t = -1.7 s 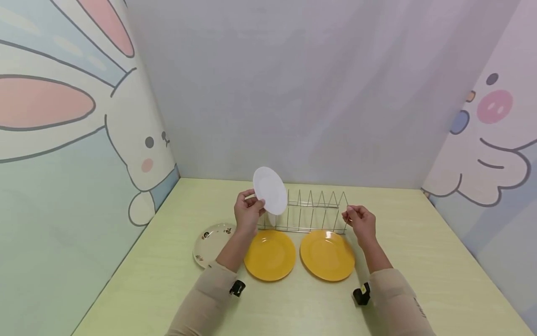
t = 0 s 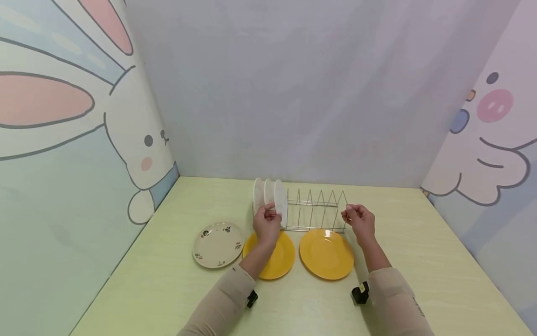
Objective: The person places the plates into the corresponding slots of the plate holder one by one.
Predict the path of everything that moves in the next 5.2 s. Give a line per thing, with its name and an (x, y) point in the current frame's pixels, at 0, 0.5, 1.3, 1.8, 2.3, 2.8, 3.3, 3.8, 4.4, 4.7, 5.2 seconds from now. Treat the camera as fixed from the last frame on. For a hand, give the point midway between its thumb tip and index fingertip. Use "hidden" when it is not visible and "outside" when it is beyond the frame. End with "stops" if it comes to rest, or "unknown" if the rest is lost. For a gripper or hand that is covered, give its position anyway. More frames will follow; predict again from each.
cream floral plate: (218, 245) (218, 245) (218, 245) (218, 245) (218, 245) (218, 245) (218, 245) (218, 245) (217, 244) (217, 245) (205, 237)
left hand: (278, 210) (280, 214) (263, 218) (251, 219) (236, 220) (219, 221) (205, 222) (200, 229) (197, 241) (195, 243) (182, 236)

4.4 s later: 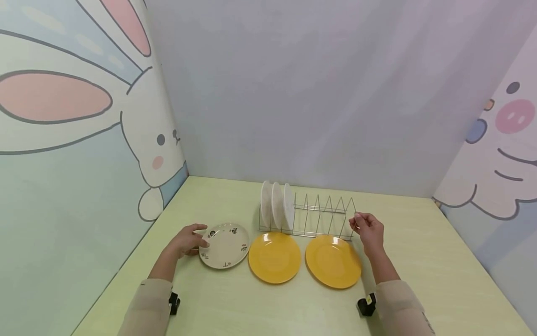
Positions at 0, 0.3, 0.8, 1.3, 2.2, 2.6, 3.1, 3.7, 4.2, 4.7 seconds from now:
cream floral plate: (224, 245) (224, 246) (213, 238) (216, 231) (236, 202) (252, 190) (276, 185) (289, 191) (291, 196) (300, 204)
left hand: (204, 240) (202, 242) (189, 234) (190, 233) (214, 211) (231, 199) (258, 193) (278, 196) (280, 200) (296, 208)

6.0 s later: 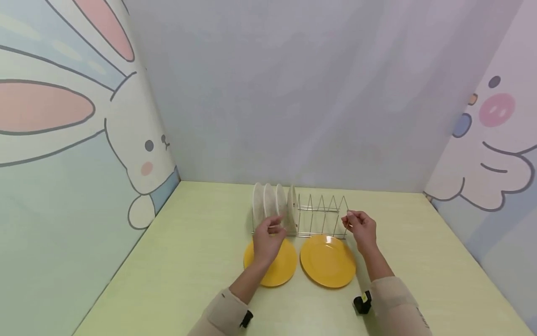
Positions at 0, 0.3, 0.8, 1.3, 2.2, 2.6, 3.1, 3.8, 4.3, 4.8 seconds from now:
yellow plate: (272, 261) (272, 261) (272, 261) (269, 260) (267, 249) (268, 251) (286, 236) (289, 196) (292, 185) (299, 193)
left hand: (284, 226) (273, 233) (264, 244) (252, 251) (246, 241) (248, 242) (264, 233) (273, 207) (285, 196) (296, 203)

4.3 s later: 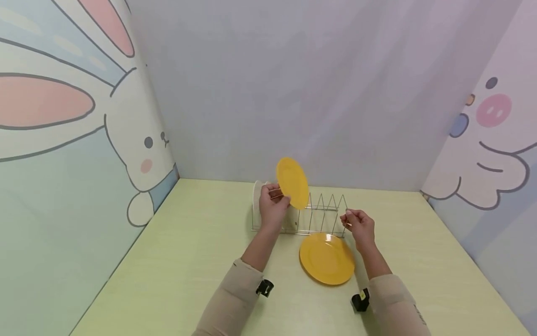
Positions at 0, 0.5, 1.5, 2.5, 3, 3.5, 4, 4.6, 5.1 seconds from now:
yellow plate: (293, 183) (299, 191) (305, 206) stops
yellow plate: (327, 259) (327, 259) (327, 259) (327, 259) (327, 259) (328, 260) (325, 256) (321, 254) (315, 243)
left hand: (285, 194) (297, 200) (305, 217) (306, 248) (307, 252) (307, 253) (308, 249) (305, 247) (297, 238)

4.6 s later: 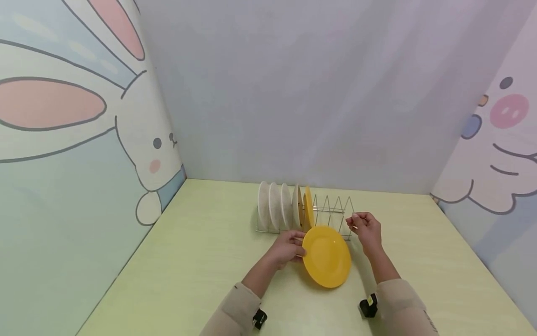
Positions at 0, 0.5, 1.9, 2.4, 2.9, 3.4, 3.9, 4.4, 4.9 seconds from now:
yellow plate: (326, 257) (320, 245) (312, 201) (314, 196) (322, 202) (321, 206) (321, 207) (321, 211) (321, 211)
left hand: (310, 249) (302, 240) (303, 209) (311, 206) (323, 215) (325, 219) (327, 222) (306, 225) (261, 213)

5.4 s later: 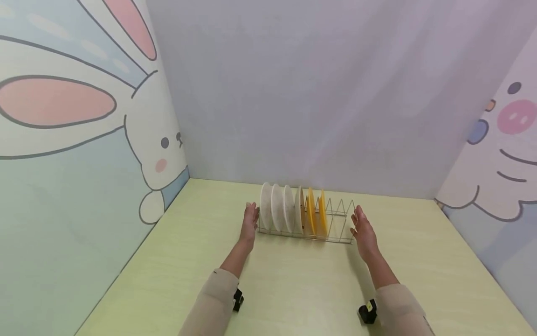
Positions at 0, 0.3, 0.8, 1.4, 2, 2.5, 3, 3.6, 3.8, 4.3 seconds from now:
yellow plate: (323, 214) (323, 214) (324, 215) (318, 220) (318, 219) (319, 220) (314, 222) (309, 226) stops
left hand: (251, 205) (254, 205) (255, 201) (255, 197) (254, 212) (268, 220) (266, 218) (268, 212) (272, 213) (284, 225)
right hand: (363, 211) (362, 211) (363, 217) (352, 231) (366, 208) (348, 209) (346, 217) (339, 234) (346, 225) (334, 219)

